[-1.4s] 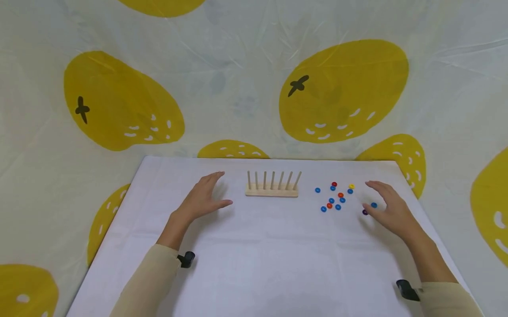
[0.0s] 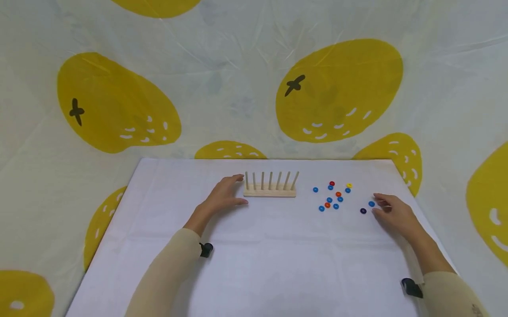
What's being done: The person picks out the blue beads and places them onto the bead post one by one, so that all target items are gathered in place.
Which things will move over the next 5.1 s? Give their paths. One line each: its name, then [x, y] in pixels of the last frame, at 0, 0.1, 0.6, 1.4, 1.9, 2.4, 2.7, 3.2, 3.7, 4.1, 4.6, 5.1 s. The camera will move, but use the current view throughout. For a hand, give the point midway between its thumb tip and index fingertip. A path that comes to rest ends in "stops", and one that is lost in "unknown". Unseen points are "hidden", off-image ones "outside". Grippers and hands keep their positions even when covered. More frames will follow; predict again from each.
blue bead: [371, 203] [371, 203] [371, 204] [370, 204] [371, 204] [373, 203] [371, 198] [359, 189] [341, 179] [325, 175] [300, 171] [277, 171]
right hand: [379, 203] [379, 203] [376, 206] [376, 206] [376, 207] [378, 205] [377, 200] [364, 193] [347, 181] [331, 178] [305, 175] [281, 173]

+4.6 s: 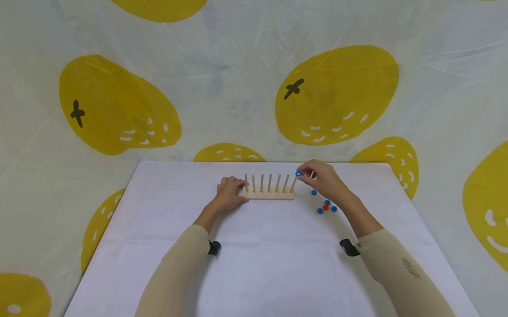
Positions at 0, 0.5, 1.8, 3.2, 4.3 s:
blue bead: [298, 173] [276, 173] [246, 174] [246, 190] [246, 190]
right hand: [304, 176] [280, 175] [250, 176] [250, 176] [280, 174]

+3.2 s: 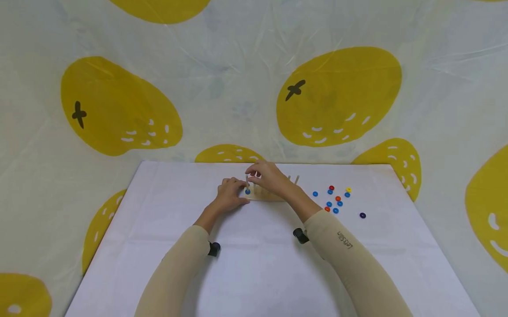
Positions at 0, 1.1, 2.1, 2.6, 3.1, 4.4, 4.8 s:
blue bead: [321, 212] [321, 212] [321, 212] [321, 212] [321, 212] [313, 200] [301, 190]
right hand: [251, 177] [282, 176] [324, 200] [327, 211] [325, 215] [318, 202] [305, 192]

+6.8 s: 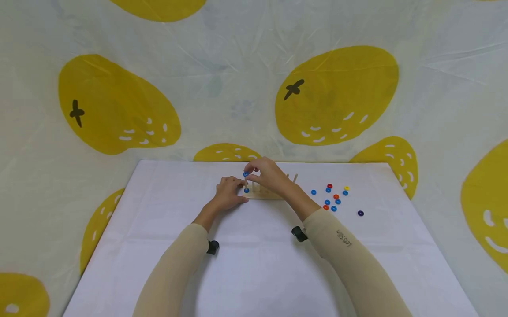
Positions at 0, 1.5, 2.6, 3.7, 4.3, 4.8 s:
blue bead: [246, 174] [246, 189] stops
right hand: [250, 176] [250, 177] [282, 172] [337, 199] [340, 210] [339, 211]

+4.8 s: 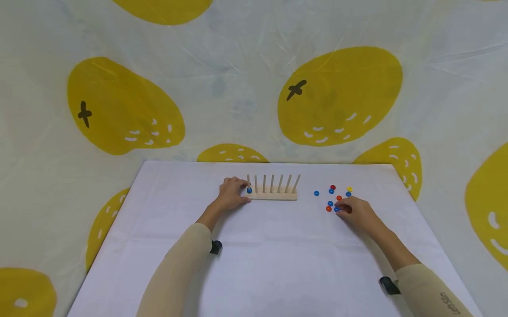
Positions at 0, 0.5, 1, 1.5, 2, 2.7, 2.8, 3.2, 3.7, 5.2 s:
blue bead: [337, 209] [337, 209] [335, 199] [324, 187] [302, 178] [273, 172] [269, 172] [257, 171] [249, 172] [249, 187]
right hand: [342, 212] [343, 212] [341, 202] [328, 191] [307, 181] [276, 174] [273, 174] [261, 174] [253, 174] [253, 176]

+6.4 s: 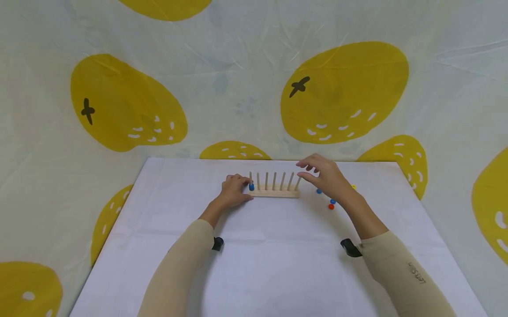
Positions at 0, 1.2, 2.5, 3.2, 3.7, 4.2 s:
blue bead: [333, 201] [333, 201] [333, 200] [328, 191] [313, 180] [289, 172]
right hand: [303, 171] [339, 199] [339, 202] [335, 193] [320, 184] [295, 175]

